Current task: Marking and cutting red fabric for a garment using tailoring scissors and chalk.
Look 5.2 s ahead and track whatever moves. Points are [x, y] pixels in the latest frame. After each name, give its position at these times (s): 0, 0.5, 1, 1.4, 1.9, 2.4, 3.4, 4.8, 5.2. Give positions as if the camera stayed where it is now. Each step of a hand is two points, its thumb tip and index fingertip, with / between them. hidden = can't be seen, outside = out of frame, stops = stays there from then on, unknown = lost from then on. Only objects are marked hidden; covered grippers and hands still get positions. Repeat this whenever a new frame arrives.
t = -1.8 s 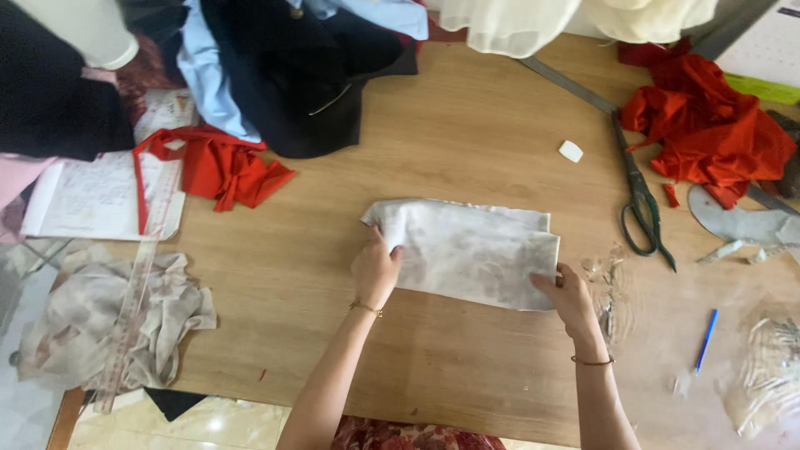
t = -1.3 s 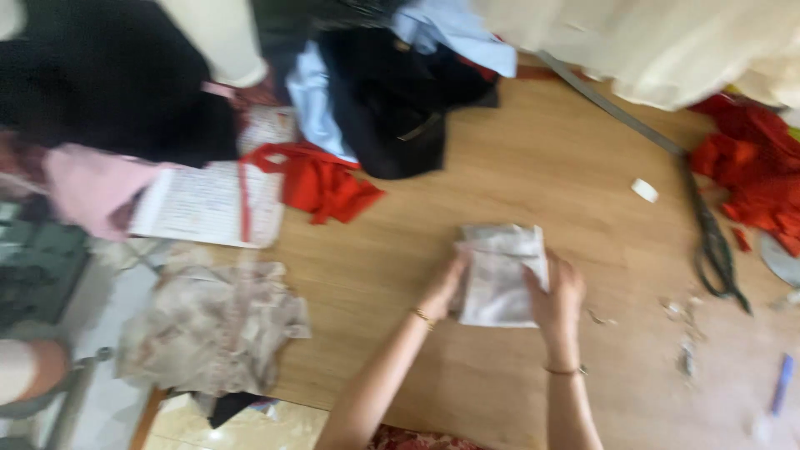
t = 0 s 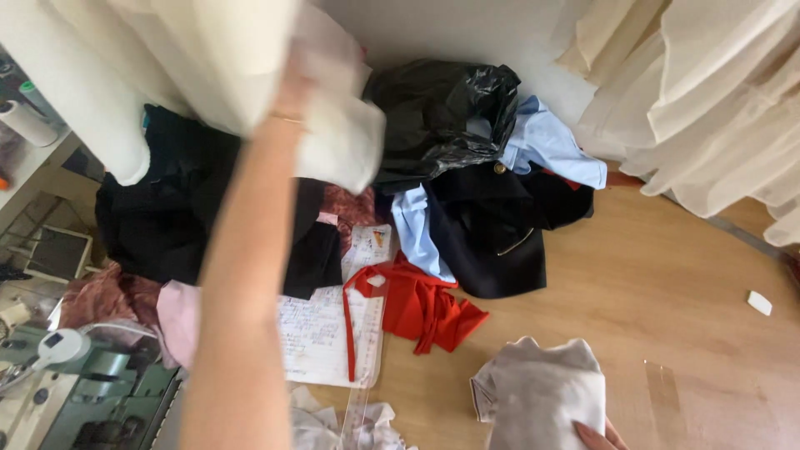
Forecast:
pale grey patterned folded fabric: hidden [439, 263] [313, 62] hidden hidden hidden hidden hidden hidden
white tailor's chalk: [759, 302] [759, 302] [759, 302] [759, 302] [759, 302] [759, 302] outside outside outside
black garment with gold trim: [498, 225] [498, 225] [498, 225] [498, 225] [498, 225] [498, 225] hidden [480, 216] [447, 221]
light blue shirt: [550, 144] [550, 144] [550, 144] [550, 144] [550, 144] [550, 144] [550, 144] [550, 144] [502, 167]
white hanging dress: [162, 69] [55, 131] [188, 149] [338, 175] stops
left hand: [358, 81]/[378, 63] [93, 125]/[51, 71] [223, 159]/[206, 142] [474, 327]/[483, 308] [669, 430]/[676, 382] [779, 389]/[760, 348] [798, 323]/[774, 287] [509, 188]/[497, 168] [430, 210]/[389, 188]

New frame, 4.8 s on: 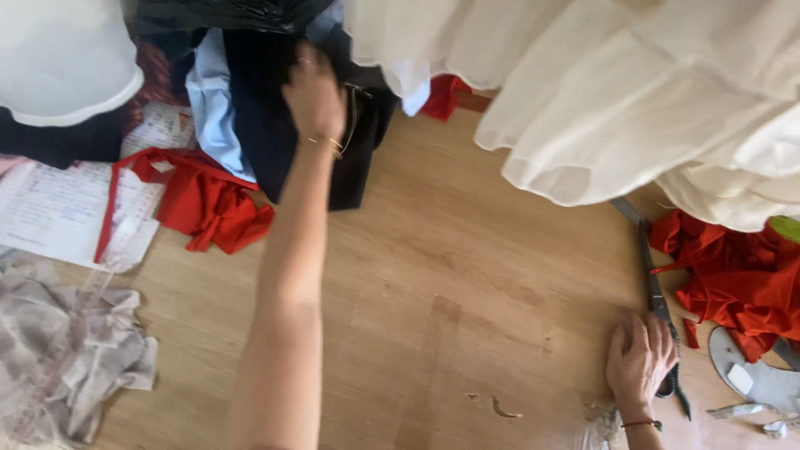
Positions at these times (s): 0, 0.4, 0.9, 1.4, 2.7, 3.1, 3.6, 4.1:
black garment with gold trim: [306, 119] [292, 125] [294, 135] [295, 123] [295, 134] stops
light blue shirt: [406, 94] [355, 71] [369, 80] [374, 90] stops
red fabric piece with floral S print: [440, 98] [440, 98] [462, 200] [486, 312] [290, 350] [304, 343] [489, 369] [519, 422]
plain red fabric piece: hidden hidden hidden hidden hidden hidden [614, 367] [707, 296]
curved brown wooden ruler: hidden hidden hidden [439, 261] [479, 209] [499, 192] stops
left hand: [336, 89]/[319, 60] [263, 106]/[211, 67] [260, 112]/[249, 92] [277, 144]/[230, 105] [320, 337]/[293, 306] [346, 380]/[342, 364] [375, 335]/[352, 301] [487, 370]/[482, 368]
right hand: [618, 328]/[632, 313] [455, 221]/[456, 199] [455, 150]/[452, 133] outside/[418, 422] [433, 267]/[436, 239] [401, 254]/[405, 242] [629, 393]/[643, 386] [557, 408]/[575, 370]

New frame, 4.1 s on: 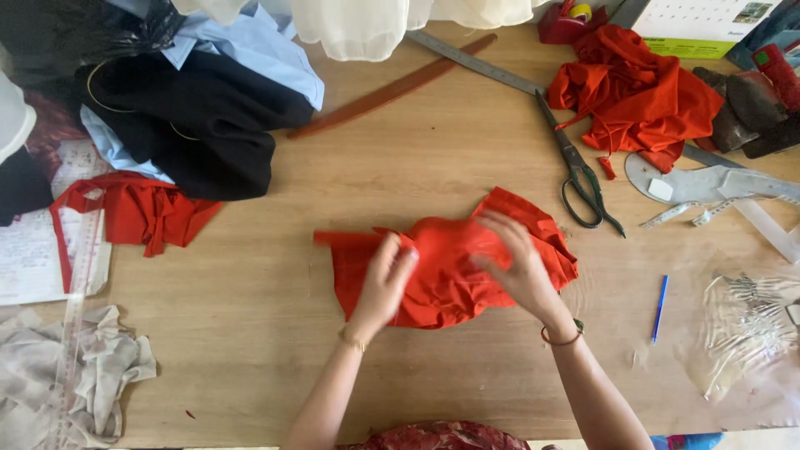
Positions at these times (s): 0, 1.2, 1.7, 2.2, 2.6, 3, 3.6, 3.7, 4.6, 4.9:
red fabric piece with floral S print: [431, 273] [587, 106] [379, 269] [391, 267] [378, 241] [395, 287] [402, 288] [403, 286] [393, 294] [387, 290]
left hand: [414, 254]/[415, 257] [291, 94]/[294, 63] [241, 280]/[239, 267] [431, 278]/[435, 254] [335, 236]/[298, 208] [343, 354]/[314, 366] [356, 211]/[341, 187] [346, 206]/[330, 180] [350, 263]/[334, 231] [380, 355]/[369, 314]

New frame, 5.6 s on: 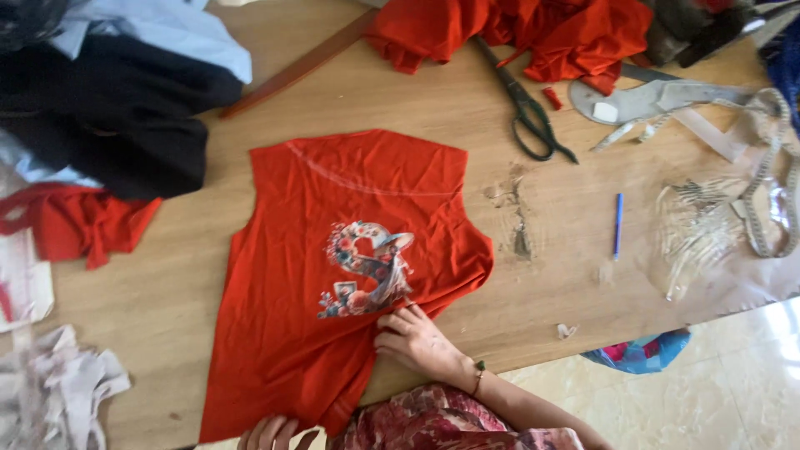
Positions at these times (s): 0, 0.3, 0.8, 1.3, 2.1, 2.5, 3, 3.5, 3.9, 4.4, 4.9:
red fabric piece with floral S print: [352, 269] [358, 274] [340, 257] [330, 278] [324, 282] [328, 287] [328, 287] [319, 281] stops
large dark tailoring scissors: [526, 108] [526, 108] [526, 108] [526, 108] [526, 108] [519, 105] [580, 183] [579, 266] [561, 257] [535, 242] [530, 239]
left hand: [302, 426]/[287, 425] [283, 422]/[275, 412] [323, 235]/[305, 204] [304, 255]/[287, 218] [501, 325]/[489, 281] [528, 332]/[518, 309] [473, 293]/[447, 263] [453, 261]/[437, 250] [442, 253]/[435, 249] stops
right hand: [383, 355]/[378, 346] [399, 354]/[400, 350] [383, 326]/[387, 295] [410, 400]/[409, 371] [538, 166]/[545, 138] [529, 138]/[541, 101] [595, 215]/[578, 188] [606, 257]/[564, 282] [579, 236]/[573, 283] [556, 253]/[517, 238] [547, 249]/[513, 238]

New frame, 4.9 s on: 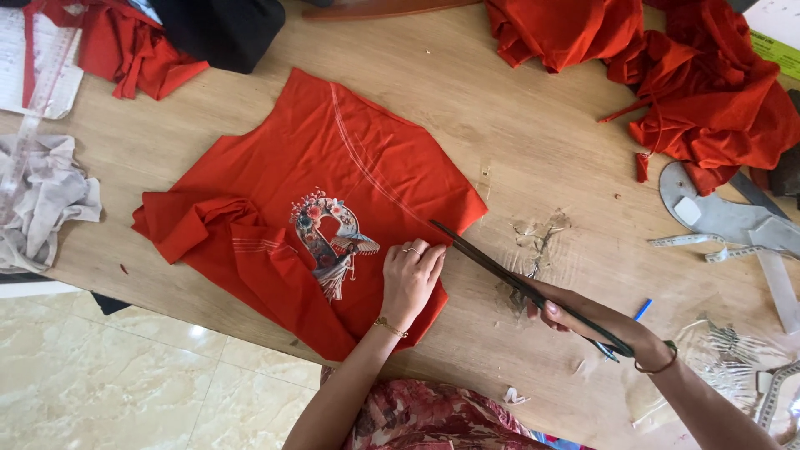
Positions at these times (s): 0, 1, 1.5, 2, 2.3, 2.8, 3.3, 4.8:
red fabric piece with floral S print: [315, 219] [316, 218] [317, 219] [316, 219] [316, 218] [315, 218] [321, 217] [340, 238]
large dark tailoring scissors: [531, 292] [520, 283] [481, 257] [464, 252] [446, 247] [434, 248] [411, 234] [359, 207]
left hand: [442, 253]/[442, 247] [442, 252]/[440, 247] [444, 254]/[442, 247] [444, 254]/[442, 248] [443, 258]/[439, 253] [422, 260]/[419, 252] [308, 264]/[306, 255] [336, 111]/[347, 93]
right hand: [542, 311]/[517, 280] [518, 295]/[501, 265] [483, 271]/[470, 245] [468, 260]/[456, 245] [445, 255]/[444, 243] [438, 257]/[438, 247] [420, 249]/[429, 255] [369, 261]/[380, 237]

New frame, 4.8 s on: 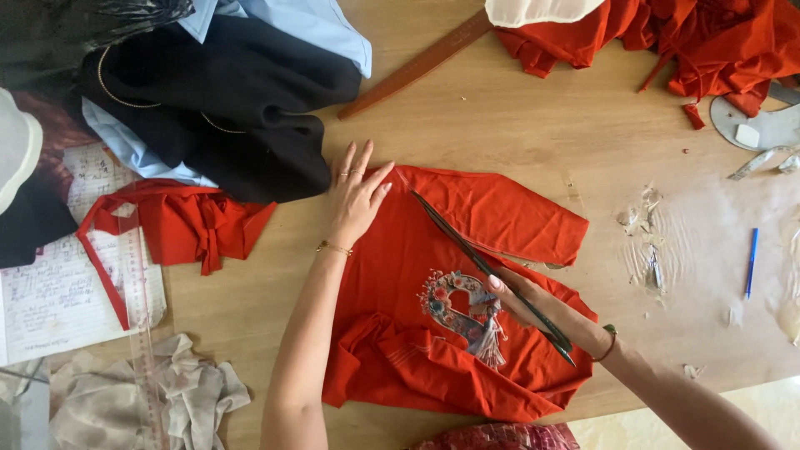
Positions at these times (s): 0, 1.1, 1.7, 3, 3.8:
large dark tailoring scissors: [490, 273] [467, 254] [464, 256] [608, 243] [648, 273]
small red fabric offcut: [512, 215] [512, 215] [512, 215] [594, 225] [633, 230]
left hand: [390, 187]/[392, 166] [386, 177]/[389, 156] [386, 176]/[390, 158] [387, 176]/[390, 157] [543, 341]/[531, 293]
right hand: [498, 311]/[491, 283] [460, 260]/[467, 275] [455, 261]/[469, 255] [583, 242]/[596, 247] [635, 299]/[661, 262]

